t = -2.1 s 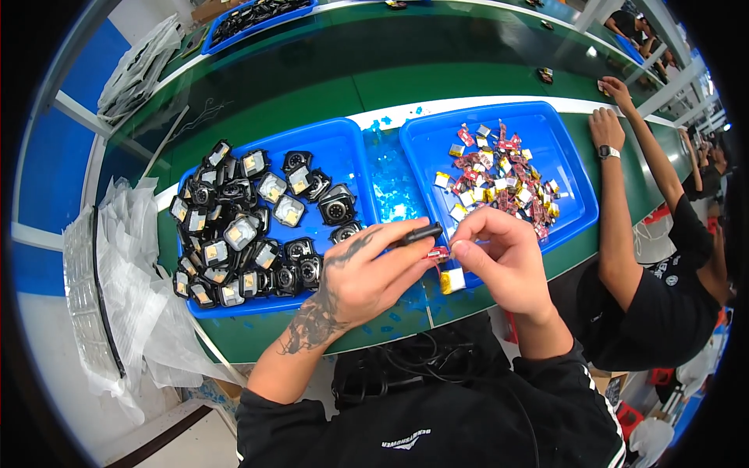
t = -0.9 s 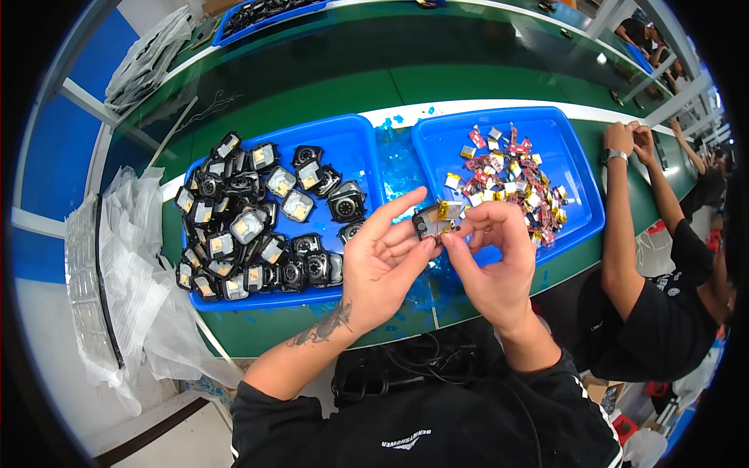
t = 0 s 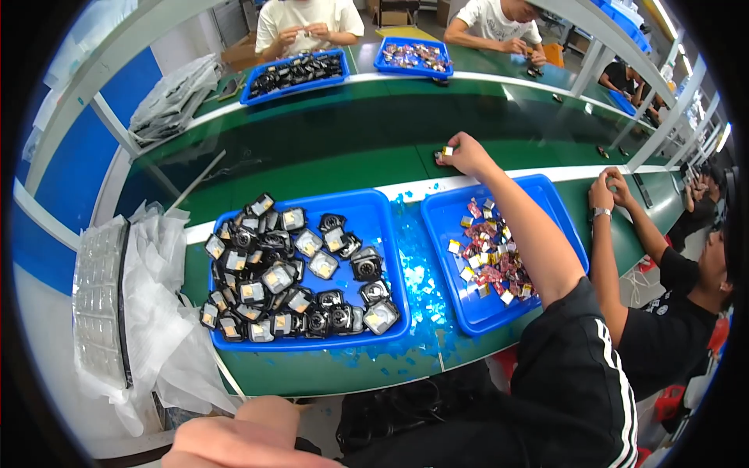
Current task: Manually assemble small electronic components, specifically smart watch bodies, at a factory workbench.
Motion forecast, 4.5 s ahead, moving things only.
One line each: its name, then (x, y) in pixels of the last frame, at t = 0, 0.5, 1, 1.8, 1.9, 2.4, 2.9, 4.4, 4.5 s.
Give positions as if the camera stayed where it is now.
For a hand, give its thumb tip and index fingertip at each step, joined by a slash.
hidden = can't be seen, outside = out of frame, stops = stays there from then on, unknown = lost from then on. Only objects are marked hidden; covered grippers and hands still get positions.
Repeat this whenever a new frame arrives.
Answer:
black smart watch body: (442, 159) (487, 169) stops
red circuit board with battery: (447, 153) (488, 164) stops
black smart watch body: (366, 266) (360, 269) (431, 299) (434, 281) (433, 281) (399, 277) (433, 284) (449, 292) (451, 293)
red circuit board with battery: hidden hidden hidden (478, 305) (475, 305) (475, 313) (447, 290) (446, 313) (447, 314)
right hand: (439, 163)/(452, 148) (370, 275)/(366, 258) (444, 305)/(450, 278) (492, 301)/(496, 287) (491, 304)/(494, 287) (481, 302)/(482, 294) (453, 289)/(452, 277) (455, 300)/(470, 299) (454, 301)/(471, 298)

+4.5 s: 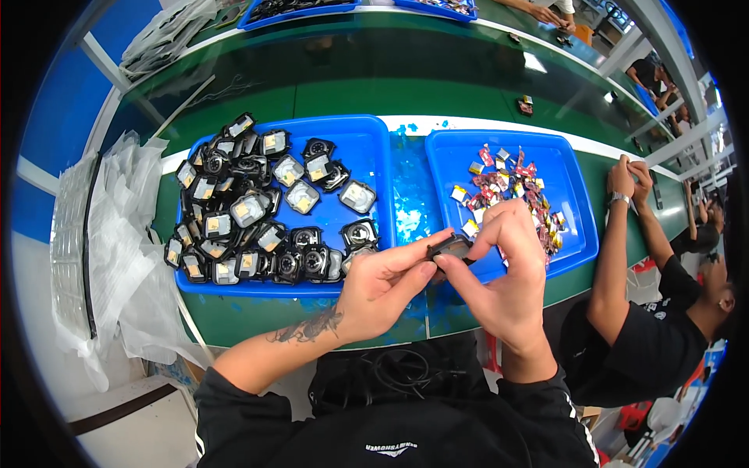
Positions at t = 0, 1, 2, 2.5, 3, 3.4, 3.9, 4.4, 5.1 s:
black smart watch body: (449, 248) (436, 247) (438, 241) (440, 242) (446, 94) (465, 95) (521, 101) stops
red circuit board with battery: (441, 274) (446, 282) (427, 256) (432, 253) (437, 85) (458, 86) (517, 93) stops
black smart watch body: (317, 167) (317, 167) (317, 167) (317, 167) (317, 167) (317, 167) (352, 199) (384, 228) (386, 219)
left hand: (431, 268)/(445, 232) (430, 273)/(450, 252) (428, 266)/(442, 233) (430, 265)/(444, 221) (446, 282)/(470, 261) (443, 301)/(470, 301) (376, 212)/(378, 184) (403, 234)/(403, 206) (410, 249)/(421, 230)
right hand: (451, 258)/(474, 259) (467, 279)/(473, 259) (448, 260)/(469, 231) (441, 255)/(461, 220) (440, 96)/(454, 82) (379, 99)/(391, 98) (380, 210)/(374, 193) (527, 208)/(532, 210) (529, 224)/(531, 220)

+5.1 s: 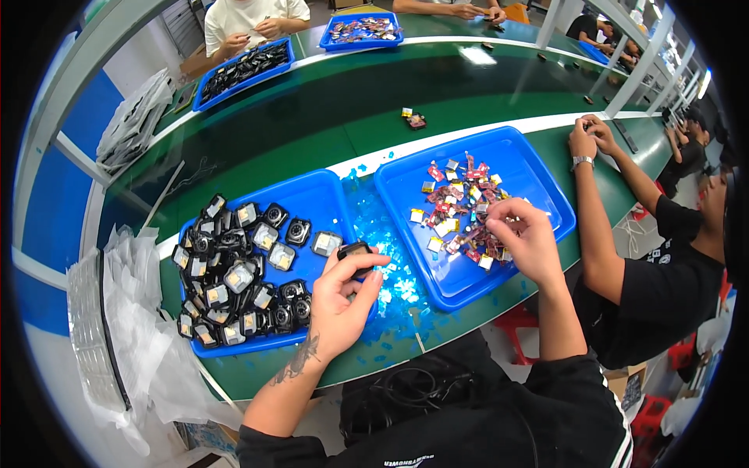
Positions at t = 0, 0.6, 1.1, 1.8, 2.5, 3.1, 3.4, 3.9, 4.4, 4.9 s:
black smart watch body: (356, 257) (356, 258) (357, 259) (356, 267) (377, 268) (366, 261) (379, 270) (385, 253) (387, 255) (376, 250)
red circuit board with battery: hidden (485, 234) (467, 233) (408, 270) (410, 284) (398, 268) (407, 286) (393, 282) (393, 288) (387, 281)
left hand: (379, 278)/(385, 259) (383, 279)/(389, 267) (388, 282)/(389, 265) (397, 281)/(393, 265) (408, 294)/(405, 284) (397, 277)/(397, 272) (400, 289)/(408, 281) (386, 278)/(383, 237) (391, 280)/(387, 241) (376, 267)/(366, 222)
right hand: (490, 221)/(491, 217) (487, 245)/(485, 226) (479, 242)/(482, 233) (427, 282)/(425, 266) (415, 282)/(418, 270) (415, 250)/(412, 242) (407, 277)/(400, 265) (399, 264)/(393, 251) (393, 266)/(394, 261) (403, 288)/(407, 273)

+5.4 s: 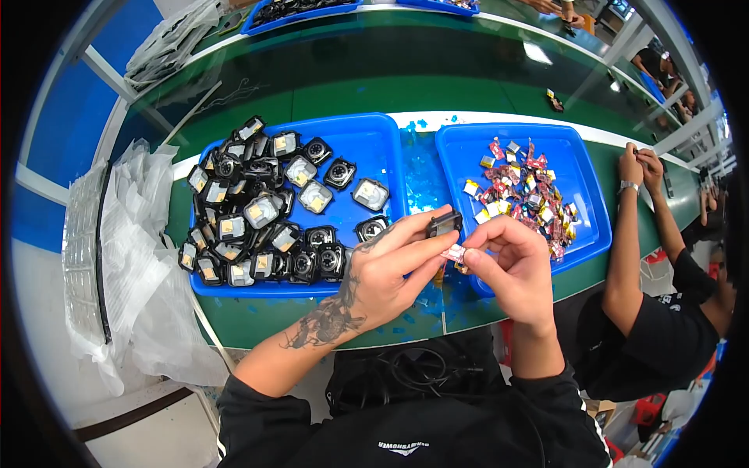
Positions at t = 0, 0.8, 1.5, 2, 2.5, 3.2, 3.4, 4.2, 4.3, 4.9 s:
black smart watch body: (444, 225) (445, 232) (432, 115) (450, 96) stops
red circuit board with battery: (456, 255) (435, 246) (420, 117) (443, 89) stops
black smart watch body: (339, 173) (339, 173) (339, 173) (339, 173) (351, 153) (403, 218) (397, 211) (406, 230) (404, 225) (419, 215)
red circuit board with battery: hidden hidden hidden hidden hidden hidden (505, 230) (443, 238) (443, 237) (450, 233)
left hand: (434, 254)/(452, 230) (440, 257)/(452, 225) (432, 247)/(387, 170) (459, 295)/(443, 294) (342, 225)/(317, 191) (407, 220)/(408, 186) (417, 233)/(424, 206) (438, 248)/(441, 242) (438, 241)/(442, 238) (422, 235)/(418, 177)
right hand: (469, 254)/(469, 242) (451, 254)/(468, 226) (434, 122)/(440, 93) (437, 90)/(445, 68) (349, 169)/(353, 150) (545, 202)/(544, 192) (527, 231)/(522, 220) (456, 255)/(463, 246) (466, 232)/(466, 223) (471, 234)/(471, 221)

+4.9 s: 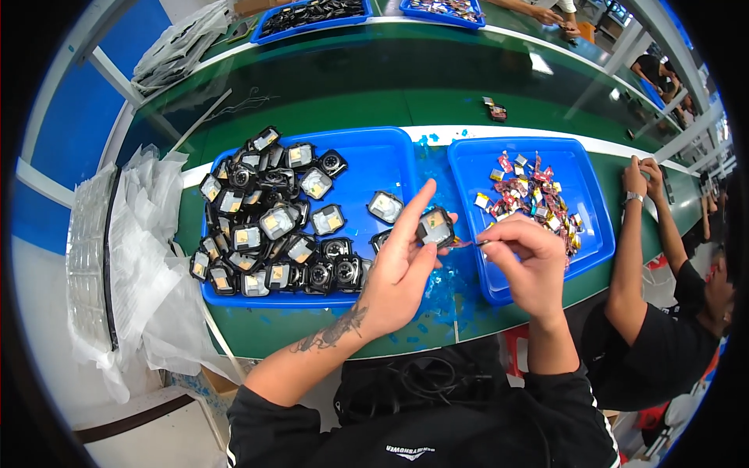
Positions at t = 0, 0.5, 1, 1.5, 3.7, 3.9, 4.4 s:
black smart watch body: (435, 227) (450, 235) (459, 229) (464, 237) (460, 253) (457, 250) (458, 237)
red circuit board with battery: (463, 245) (454, 263) (453, 266) (460, 266) (484, 265) (487, 259) (480, 246)
left hand: (437, 246)/(433, 190) (440, 240)/(439, 203) (448, 254)/(454, 215) (445, 258)/(455, 221) (458, 276)/(461, 270) (456, 276)/(459, 267) (453, 267)/(461, 237)
right hand: (484, 246)/(484, 233) (473, 249)/(473, 240) (463, 247)/(466, 235) (464, 249)/(483, 249) (477, 277)/(478, 247) (475, 269)/(482, 231) (467, 257)/(485, 223)

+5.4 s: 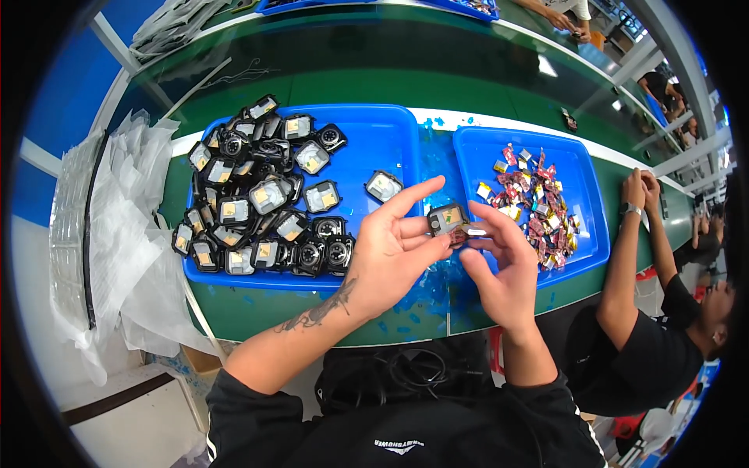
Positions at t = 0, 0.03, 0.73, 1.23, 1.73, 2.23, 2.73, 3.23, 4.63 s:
black smart watch body: (447, 220) (447, 220) (468, 81) (524, 89) stops
red circuit board with battery: (467, 234) (467, 235) (468, 72) (522, 82) stops
black smart watch body: (321, 197) (321, 197) (356, 190) (390, 184) (403, 200) (408, 209) (442, 230) (443, 229) (459, 213)
red circuit board with battery: hidden hidden hidden hidden hidden (535, 238) (472, 255) (468, 251) (457, 248)
left hand: (449, 240)/(443, 184) (449, 240)/(441, 182) (325, 200)/(320, 175) (389, 173)/(385, 163) (407, 194)/(407, 178) (421, 211)/(430, 172) (458, 267)/(459, 254) (456, 264)/(457, 257) (450, 239)/(458, 196)
right hand: (464, 252)/(472, 212) (462, 247)/(470, 208) (454, 93)/(459, 92) (495, 86)/(497, 89) (536, 226)/(537, 217) (541, 234)/(545, 232) (470, 237)/(466, 238) (472, 245)/(476, 238) (462, 231)/(466, 220)

